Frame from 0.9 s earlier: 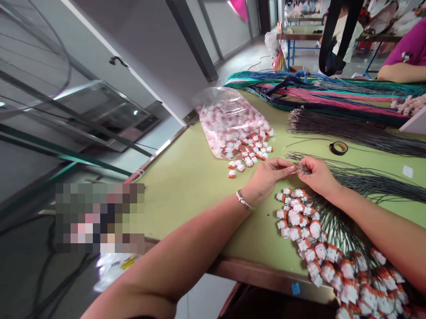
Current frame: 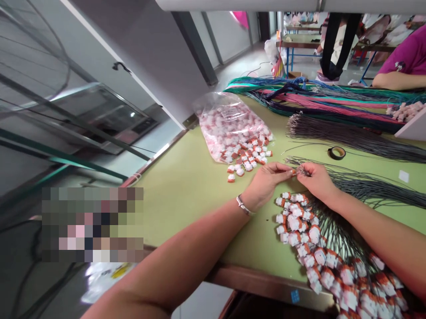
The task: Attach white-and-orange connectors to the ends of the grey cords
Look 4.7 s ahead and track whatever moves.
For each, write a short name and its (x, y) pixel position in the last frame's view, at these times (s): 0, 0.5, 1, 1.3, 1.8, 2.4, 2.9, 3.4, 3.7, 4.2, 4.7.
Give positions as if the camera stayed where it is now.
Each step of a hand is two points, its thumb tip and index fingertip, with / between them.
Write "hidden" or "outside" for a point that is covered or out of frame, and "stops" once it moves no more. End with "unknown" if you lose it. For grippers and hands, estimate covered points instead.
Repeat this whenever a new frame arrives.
white-and-orange connector: (294, 172) (293, 172) (294, 173) (295, 174) (290, 196) (286, 186) stops
white-and-orange connector: hidden hidden hidden hidden hidden (267, 154) (291, 172) (286, 172) (287, 173) (289, 175) (295, 177)
left hand: (294, 174)/(291, 171) (293, 174)/(288, 170) (298, 178)/(293, 176) (298, 178)/(292, 178) (289, 199)/(298, 200) (263, 165)/(266, 167) (293, 174)/(293, 175) (286, 169)/(286, 169) (285, 172)/(289, 167) (290, 176)/(289, 172) (296, 179)/(292, 175)
right hand: (298, 176)/(300, 179) (299, 175)/(300, 176) (298, 177)/(301, 178) (298, 177)/(300, 178) (297, 169)/(298, 169) (297, 171)/(300, 174) (295, 174)/(299, 176) (299, 170)/(301, 175) (299, 173)/(303, 177) (300, 173)/(303, 177) (299, 176)/(299, 178)

